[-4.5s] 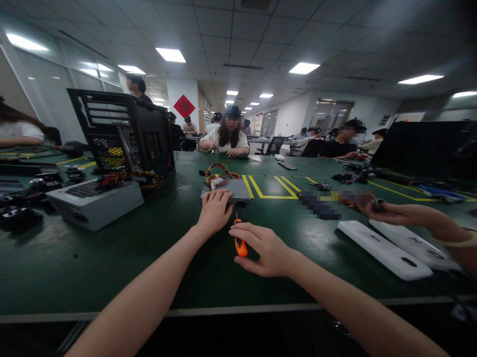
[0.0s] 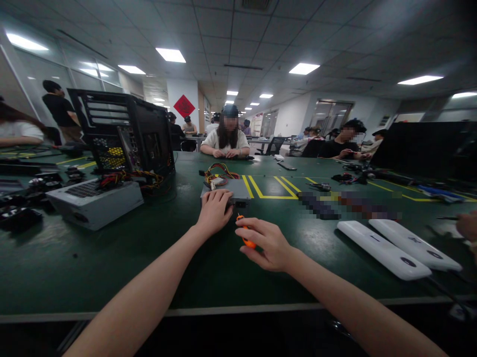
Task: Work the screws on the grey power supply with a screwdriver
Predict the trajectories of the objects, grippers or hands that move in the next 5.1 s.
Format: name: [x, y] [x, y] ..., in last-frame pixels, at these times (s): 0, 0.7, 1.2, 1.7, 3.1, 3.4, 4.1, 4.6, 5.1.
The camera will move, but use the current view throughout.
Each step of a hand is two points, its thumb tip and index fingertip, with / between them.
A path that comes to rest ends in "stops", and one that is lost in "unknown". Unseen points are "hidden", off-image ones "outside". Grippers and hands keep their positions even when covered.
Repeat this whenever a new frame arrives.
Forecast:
orange and black screwdriver: [244, 229] [242, 231] [240, 233] [236, 236] stops
right hand: [242, 249]/[237, 236] [242, 253]/[231, 235] [241, 254]/[232, 237] [235, 261]/[229, 241] stops

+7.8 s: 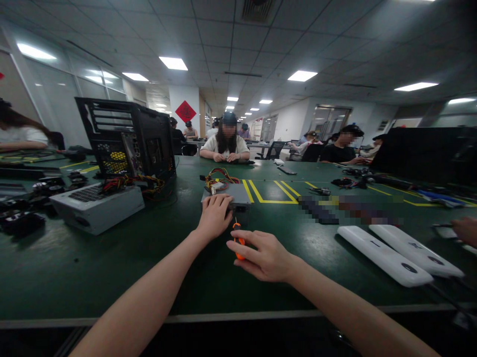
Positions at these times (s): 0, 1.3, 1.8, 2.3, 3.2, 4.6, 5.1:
orange and black screwdriver: [238, 240] [241, 240] [240, 240] [248, 228] [252, 222] [253, 217] [249, 219]
right hand: [238, 262]/[231, 246] [239, 257]/[235, 239] [238, 255]/[232, 238] [245, 242]/[242, 237] [251, 231]/[249, 228] [254, 223]/[253, 215] [250, 229]/[250, 225]

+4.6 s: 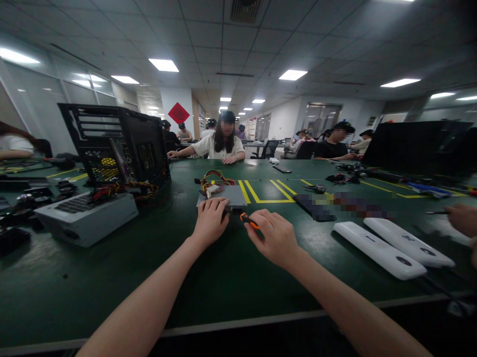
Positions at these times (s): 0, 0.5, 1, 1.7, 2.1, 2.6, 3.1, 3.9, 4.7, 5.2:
orange and black screwdriver: [248, 220] [245, 223] [245, 224] [241, 233] [242, 233] [240, 227] [244, 228] [239, 236] [238, 237] [237, 243]
right hand: [249, 226]/[248, 219] [246, 233]/[246, 229] [248, 234]/[241, 231] [244, 243]/[232, 239] [243, 245]/[233, 239] [241, 244]/[237, 236] [244, 241]/[240, 234] [236, 255]/[234, 246] [236, 257]/[232, 247] [234, 260]/[229, 244]

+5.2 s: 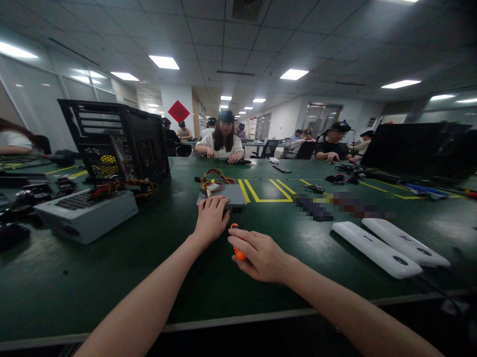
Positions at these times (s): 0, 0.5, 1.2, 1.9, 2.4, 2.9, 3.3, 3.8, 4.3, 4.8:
orange and black screwdriver: [237, 241] [234, 242] [240, 230] [237, 232] [235, 238] [234, 240] [232, 241] [236, 242] [240, 229] [240, 233]
right hand: [234, 258]/[229, 242] [233, 261]/[227, 243] [236, 247]/[235, 239] [235, 243]/[232, 237] [232, 252]/[226, 240] [230, 257]/[227, 243] [228, 260]/[222, 244] [229, 257]/[230, 244] [235, 247]/[236, 238] [237, 248]/[234, 244]

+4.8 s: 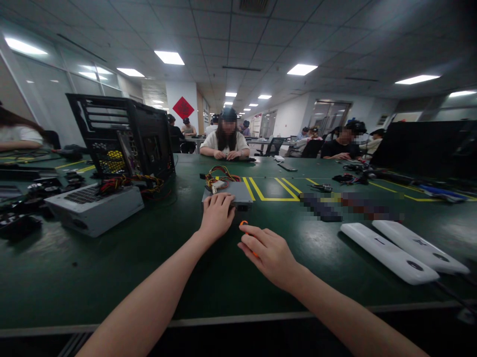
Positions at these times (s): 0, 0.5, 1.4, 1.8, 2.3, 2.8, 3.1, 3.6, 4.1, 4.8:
orange and black screwdriver: [247, 231] [246, 225] [248, 224] [281, 233] [287, 253] [306, 264] [313, 271] [306, 267] [281, 250] [275, 233]
small screw: hidden hidden hidden hidden hidden [256, 219] [257, 219] [258, 221] [250, 212] [257, 208]
left hand: [233, 208]/[236, 198] [233, 208]/[236, 198] [233, 208]/[235, 199] [234, 207]/[235, 203] [238, 226]/[240, 226] [258, 214]/[254, 219] [259, 217]/[256, 220] [261, 218]/[256, 222] [251, 210]/[248, 215] [233, 205]/[235, 204]
right hand: [244, 246]/[241, 243] [246, 242]/[244, 236] [250, 238]/[247, 231] [282, 238]/[282, 233] [288, 259]/[289, 252] [307, 276]/[317, 271] [316, 284]/[324, 285] [310, 281]/[315, 281] [287, 269]/[279, 260] [279, 247]/[272, 239]

